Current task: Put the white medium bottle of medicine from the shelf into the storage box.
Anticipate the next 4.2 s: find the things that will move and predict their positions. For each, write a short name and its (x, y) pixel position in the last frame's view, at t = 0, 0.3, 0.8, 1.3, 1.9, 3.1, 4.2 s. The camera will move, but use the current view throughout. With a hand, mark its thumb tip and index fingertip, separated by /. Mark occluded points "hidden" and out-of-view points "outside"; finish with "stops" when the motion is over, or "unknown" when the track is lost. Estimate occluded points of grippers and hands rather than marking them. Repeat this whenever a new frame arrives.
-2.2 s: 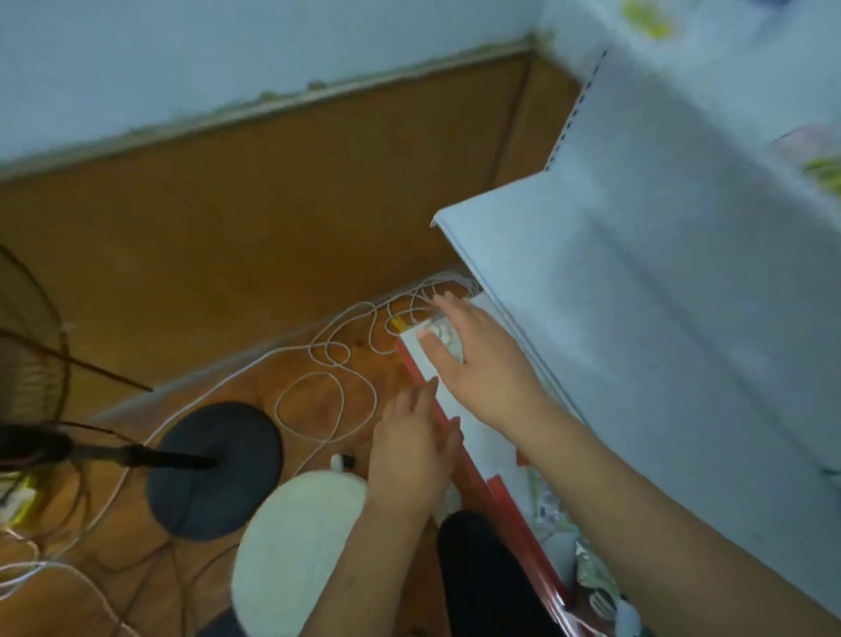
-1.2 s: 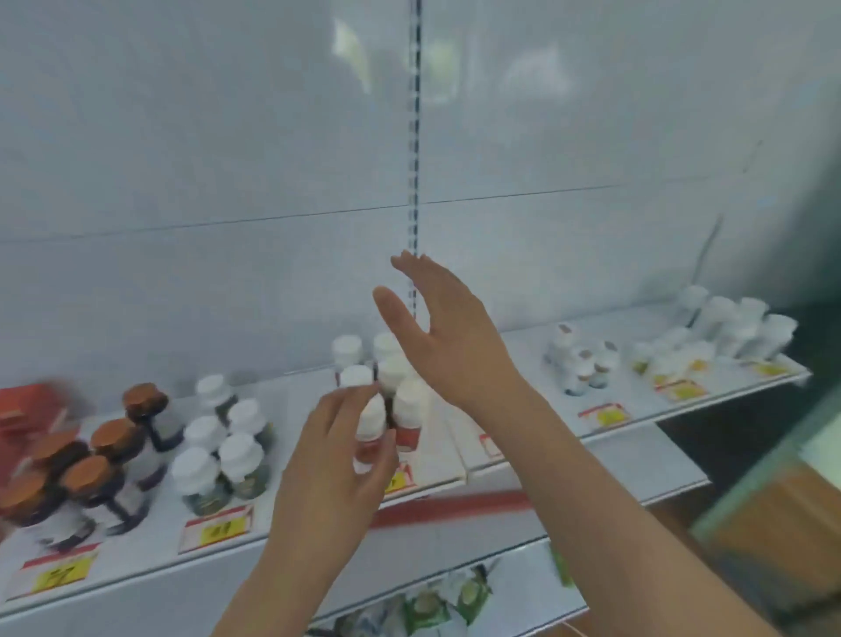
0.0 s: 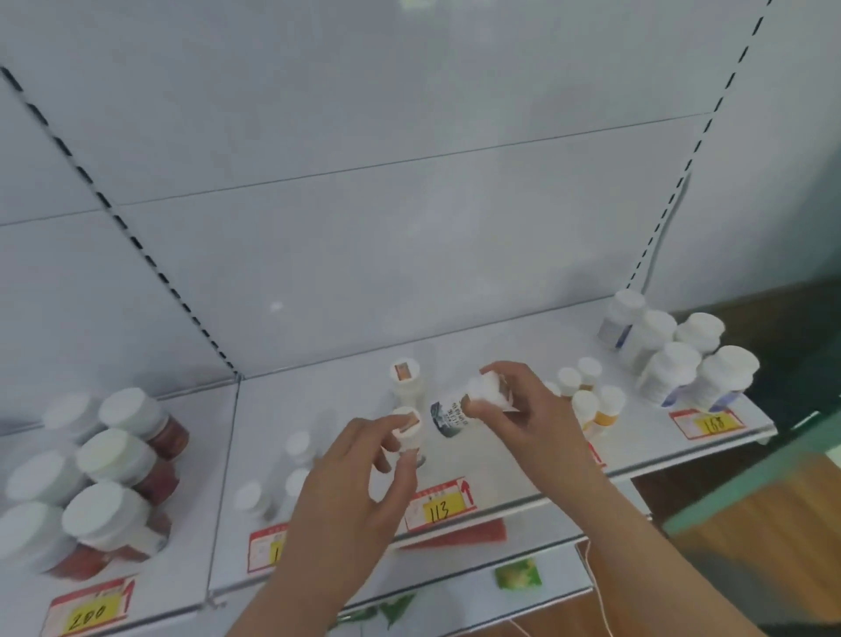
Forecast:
medium white bottle with cap sticker: (467, 405) (473, 430) (443, 439) (445, 426) (480, 406) hidden hidden
left hand: (411, 451)/(420, 429) (430, 399)/(460, 452) (396, 427)/(428, 444) (438, 458)/(422, 409) (423, 482)/(397, 440) (410, 494)/(381, 450) (372, 426)/(415, 434)
right hand: (470, 401)/(481, 376) (486, 426)/(478, 392) (472, 434)/(456, 411) (484, 401)/(453, 376) (489, 384)/(497, 379) (402, 452)/(408, 422) (444, 457)/(420, 415)

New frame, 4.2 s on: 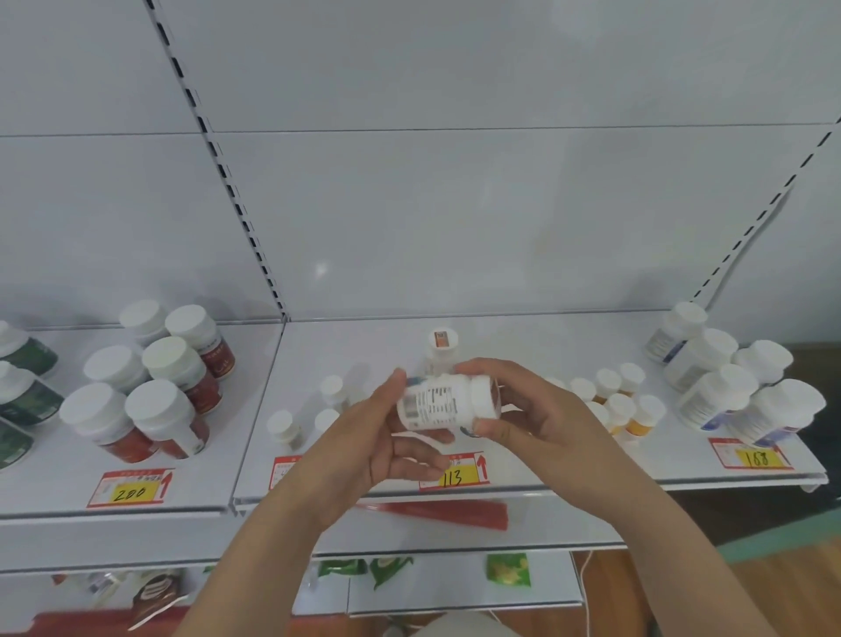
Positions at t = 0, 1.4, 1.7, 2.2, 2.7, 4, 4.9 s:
medium white bottle with cap sticker: (447, 402) (427, 400) (436, 407) (437, 414) stops
medium white bottle with cap sticker: (443, 349) (443, 349) (443, 349) (440, 353) (462, 317) (497, 339) (58, 414)
left hand: (411, 375)/(448, 395) (440, 428)/(422, 389) (450, 431)/(431, 392) (425, 433)/(416, 381) (415, 426)/(417, 386) (479, 359)/(469, 336) (70, 579)/(30, 525)
right hand: (473, 420)/(458, 375) (507, 395)/(503, 366) (487, 411)/(486, 381) (445, 335)/(446, 309) (451, 315)/(459, 303) (515, 328)/(509, 290) (5, 423)/(12, 383)

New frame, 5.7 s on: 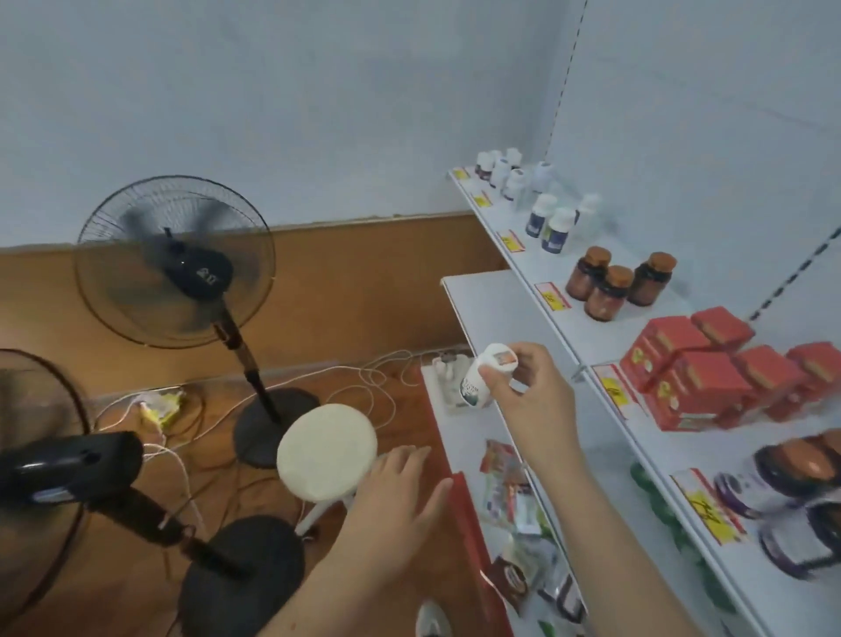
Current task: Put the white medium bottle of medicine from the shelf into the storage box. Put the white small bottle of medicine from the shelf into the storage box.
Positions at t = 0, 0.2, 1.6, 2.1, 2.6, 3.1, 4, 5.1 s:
medium white bottle with cap sticker: (486, 376) (469, 332) (461, 365) (452, 361) hidden hidden hidden hidden
left hand: (450, 474)/(434, 441) (434, 397)/(421, 382) (444, 387)/(438, 380) (435, 391)/(428, 386) (402, 347)/(404, 346) (554, 305)/(569, 276) unknown
right hand: (484, 366)/(502, 348) (469, 320)/(483, 308) (460, 361)/(469, 364) (454, 359)/(462, 364) (405, 305)/(416, 301) (564, 200)/(598, 183) unknown

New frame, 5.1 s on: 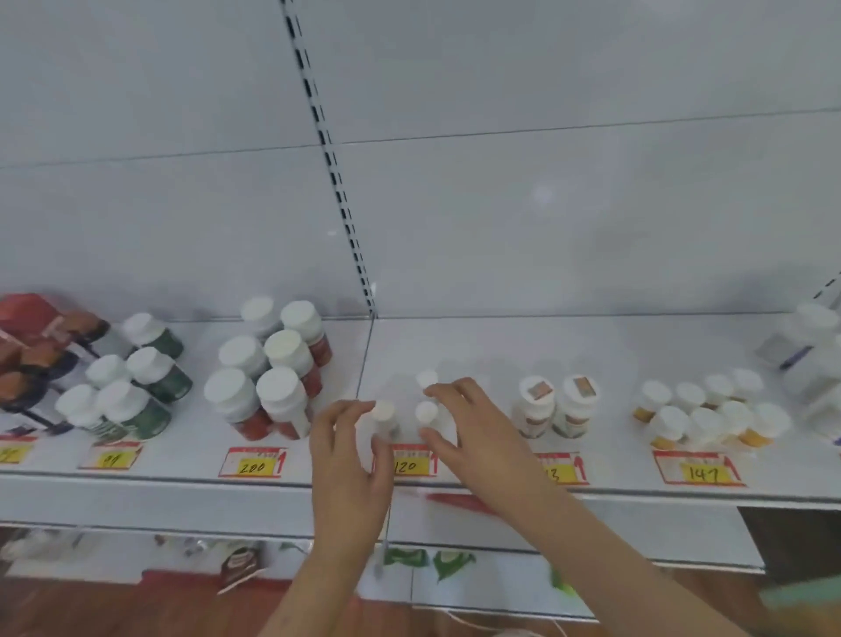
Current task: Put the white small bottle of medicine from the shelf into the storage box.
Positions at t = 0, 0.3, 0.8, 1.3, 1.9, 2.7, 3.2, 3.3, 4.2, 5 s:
small white bottle with green print: (428, 419) (420, 408) (420, 402) (425, 406) (423, 429) (414, 427) stops
small white bottle with green print: (384, 419) (384, 419) (384, 419) (384, 419) (384, 419) (384, 419) (373, 401) (373, 407) (332, 419) (375, 411)
left hand: (376, 436)/(373, 406) (363, 431)/(368, 411) (422, 424)/(422, 387) (421, 416)/(419, 389) (433, 454)/(420, 428) (384, 458)/(363, 424) (349, 436)/(350, 402) (332, 413)/(355, 409) (326, 431)/(324, 404) (380, 457)/(371, 416)
right hand: (422, 426)/(422, 391) (417, 407)/(416, 394) (445, 387)/(429, 388) (455, 404)/(439, 380) (431, 430)/(429, 414) (413, 417)/(415, 381) (389, 401)/(375, 384) (388, 411)/(368, 390) (360, 425)/(341, 397) (375, 410)/(378, 390)

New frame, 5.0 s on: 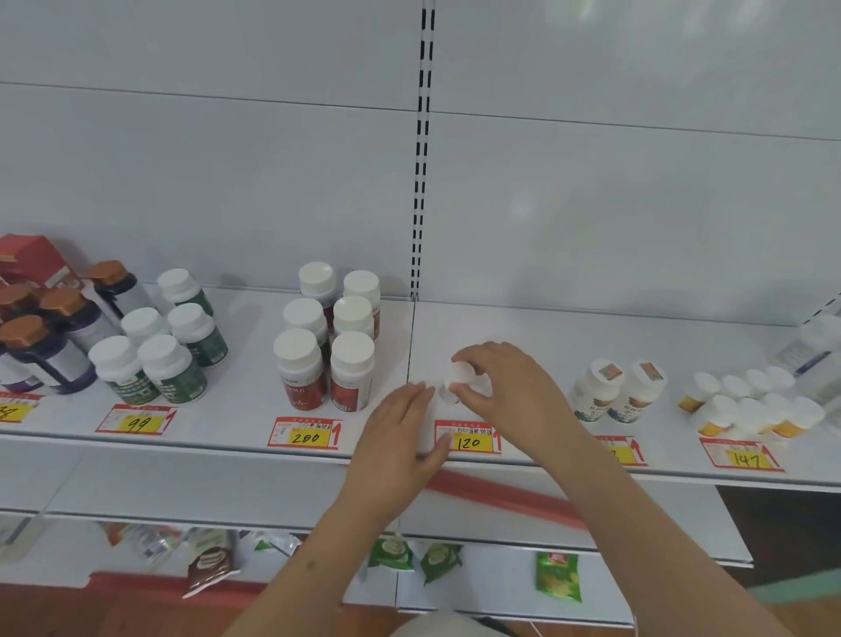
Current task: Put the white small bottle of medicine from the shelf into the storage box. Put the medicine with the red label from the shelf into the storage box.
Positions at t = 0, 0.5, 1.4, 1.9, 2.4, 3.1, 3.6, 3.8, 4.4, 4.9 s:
small white bottle with green print: (457, 381) (458, 398) stops
small white bottle with green print: (491, 358) (491, 358) (485, 334) (490, 338) (474, 343) (494, 365) (484, 370) stops
white bottle with red label: (351, 370) (351, 370) (351, 370) (351, 370) (351, 370) (351, 370) (351, 370) (351, 370) (350, 369) (286, 355)
left hand: (450, 431)/(431, 392) (446, 436)/(430, 402) (447, 336)/(458, 349) (473, 359)/(473, 324) (480, 361)/(462, 322) (452, 430)/(436, 387) (441, 429)/(432, 390) (377, 421)/(380, 399) (270, 419)/(279, 393) (182, 324)/(251, 368)
right hand: (452, 381)/(452, 363) (448, 396)/(450, 370) (512, 322)/(499, 317) (511, 327)/(499, 319) (492, 340)/(480, 318) (487, 359)/(494, 352) (471, 311)/(473, 317) (418, 272)/(414, 272) (325, 371)/(349, 350) (295, 344)/(298, 321)

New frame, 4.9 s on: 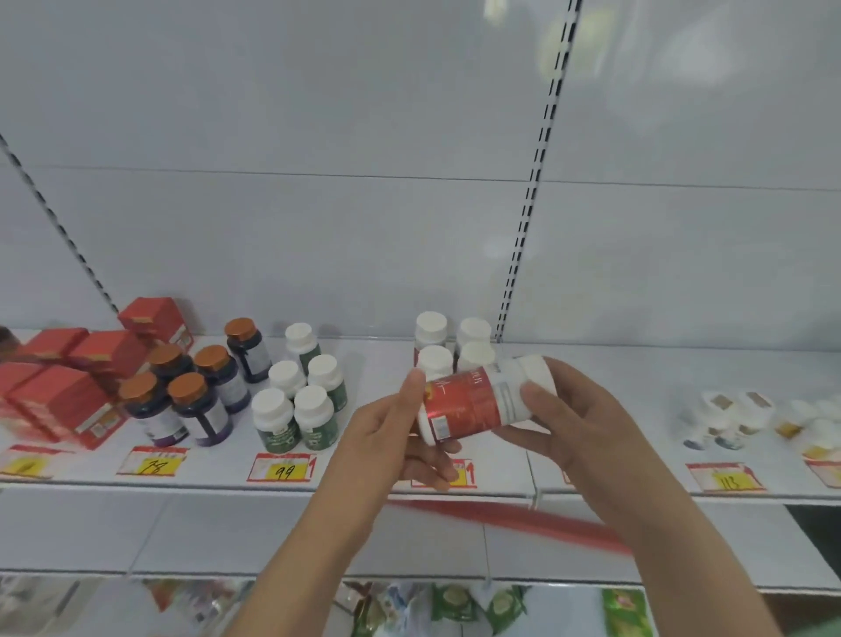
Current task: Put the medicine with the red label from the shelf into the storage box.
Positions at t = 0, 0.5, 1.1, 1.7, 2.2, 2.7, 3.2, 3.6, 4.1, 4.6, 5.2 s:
white bottle with red label: (484, 399) (422, 402) (399, 393) (380, 410) (439, 418) (486, 400) (474, 411) (465, 420) (450, 438) stops
white bottle with red label: (437, 414) (437, 414) (437, 414) (437, 414) (437, 414) (437, 414) (437, 414) (436, 412) (411, 397) (421, 405) (421, 408)
left hand: (424, 376)/(455, 412) (386, 430)/(386, 375) (378, 423)/(361, 344) (393, 440)/(380, 372) (427, 471)/(394, 413) (419, 468)/(403, 433) (417, 465)/(405, 425) (417, 465)/(404, 424) (362, 390)/(402, 419) (376, 398)/(393, 383) (392, 408)/(401, 378)
right hand: (528, 389)/(503, 369) (454, 397)/(448, 369) (445, 377)/(430, 363) (444, 393)/(421, 371) (476, 393)/(471, 372) (470, 406)/(492, 372) (461, 406)/(482, 369) (423, 405)/(446, 383) (443, 388)/(439, 354) (452, 401)/(440, 378) (454, 393)/(439, 380)

